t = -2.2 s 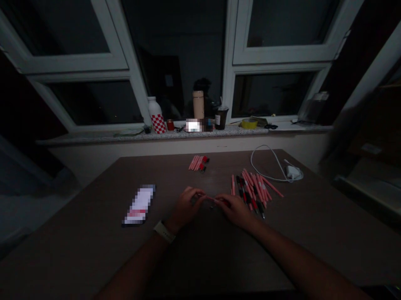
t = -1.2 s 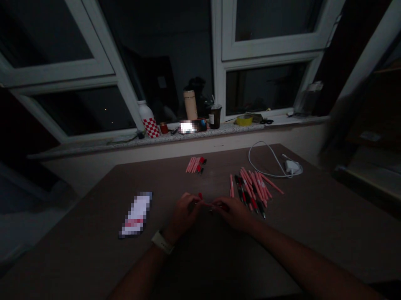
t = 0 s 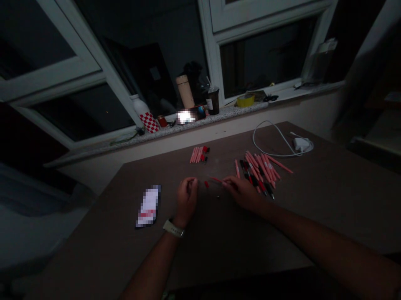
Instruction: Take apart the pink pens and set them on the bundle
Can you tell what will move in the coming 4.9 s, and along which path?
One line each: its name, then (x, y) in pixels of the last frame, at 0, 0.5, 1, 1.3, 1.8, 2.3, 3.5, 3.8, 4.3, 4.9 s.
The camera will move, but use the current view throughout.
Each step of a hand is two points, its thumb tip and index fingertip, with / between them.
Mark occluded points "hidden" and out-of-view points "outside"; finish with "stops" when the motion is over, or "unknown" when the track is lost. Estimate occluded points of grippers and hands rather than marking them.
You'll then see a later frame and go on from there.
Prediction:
left hand: (196, 182)/(198, 181) (200, 189)/(202, 181) (200, 186)/(200, 182) (208, 188)/(207, 181) (218, 198)/(217, 190) (203, 187)/(204, 180) (204, 185)/(205, 184) stops

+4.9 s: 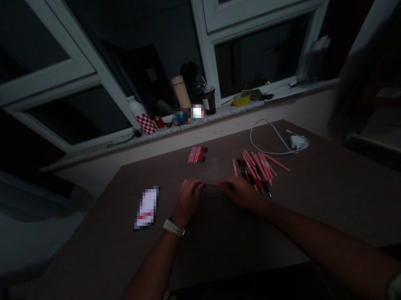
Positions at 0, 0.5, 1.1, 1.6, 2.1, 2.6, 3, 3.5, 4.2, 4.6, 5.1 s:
red pen grip sleeve: (204, 184) (204, 184) (204, 184) (201, 181) (203, 181) (214, 187) (214, 180) (216, 180) (215, 184) (215, 186) (213, 188)
small metal pen tip: (216, 197) (216, 197) (216, 197) (216, 197) (216, 197) (216, 197) hidden hidden (207, 184) (208, 186) hidden
left hand: (202, 184)/(204, 184) (207, 188)/(208, 186) (200, 183)/(199, 176) (201, 180)/(200, 179) (202, 182)/(199, 179) (212, 189)/(208, 187) (217, 195)/(211, 182) (215, 194)/(215, 192) (207, 185)/(207, 182) (209, 187)/(210, 184) (208, 188)/(211, 186)

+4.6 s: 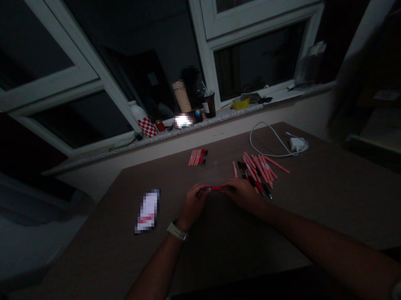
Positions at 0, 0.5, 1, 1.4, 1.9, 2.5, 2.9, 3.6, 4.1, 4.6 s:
red pen: (219, 188) (217, 191) (217, 191) (216, 191) (216, 191) (216, 191) (216, 190) (210, 189) (206, 187) (210, 188)
right hand: (224, 191)/(220, 188) (222, 195)/(218, 191) (221, 193)/(221, 196) (220, 194)/(220, 194) (221, 194)/(222, 195) (221, 193)/(220, 195) (221, 194)/(221, 192) (221, 186)/(217, 193) (235, 166)/(220, 180) (235, 167)/(222, 177)

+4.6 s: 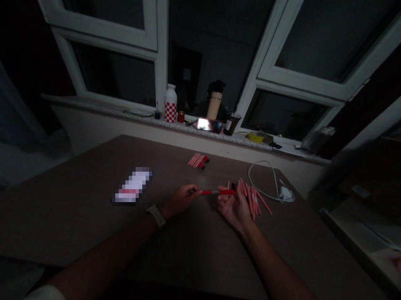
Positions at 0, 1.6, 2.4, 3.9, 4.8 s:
red pen: (207, 193) (205, 161) (211, 164) stops
left hand: (202, 191)/(200, 196) (203, 204)/(198, 206) stops
right hand: (236, 185)/(221, 188) (205, 162)/(207, 167) (225, 194)/(228, 198) (229, 189)/(230, 192) unknown

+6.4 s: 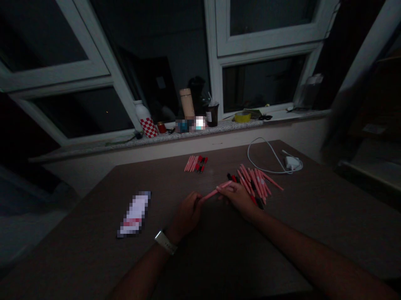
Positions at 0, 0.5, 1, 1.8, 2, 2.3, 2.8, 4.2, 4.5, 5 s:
pink pen: (221, 188) (220, 191) (221, 193) (220, 191) (219, 192) (219, 192) (218, 193) (224, 190) (225, 189) (230, 185)
left hand: (203, 199)/(203, 203) (198, 196)/(199, 193) (193, 193)/(196, 193) (202, 197)/(202, 198) (201, 196)/(203, 204) (203, 198)/(205, 202) (206, 201)/(207, 200) (203, 202)/(212, 197) (201, 203)/(212, 195) (200, 199)/(206, 195)
right hand: (218, 188)/(218, 189) (216, 188)/(216, 193) (214, 195)/(214, 194) (216, 192)/(216, 190) (216, 193)/(217, 190) (217, 193)/(217, 188) (216, 195)/(217, 187) (216, 195)/(226, 188) (217, 193)/(221, 188) (220, 187)/(225, 187)

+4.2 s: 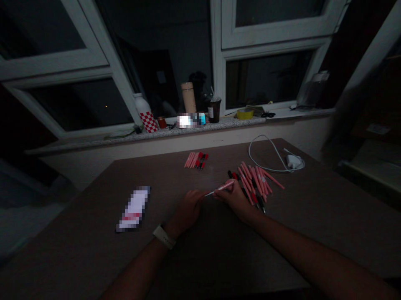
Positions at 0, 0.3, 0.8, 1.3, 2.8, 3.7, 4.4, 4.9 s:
pink pen: (224, 187) (226, 186) (231, 182) (233, 182) (231, 183) (229, 183) stops
left hand: (203, 198)/(212, 193) (201, 200)/(212, 191) (200, 196)/(206, 192) (197, 194)/(203, 194) stops
right hand: (217, 191)/(227, 185) (217, 190)/(222, 184) (221, 183)/(226, 184) (224, 182)/(229, 182) (222, 184)/(225, 185) (219, 186)/(223, 186) stops

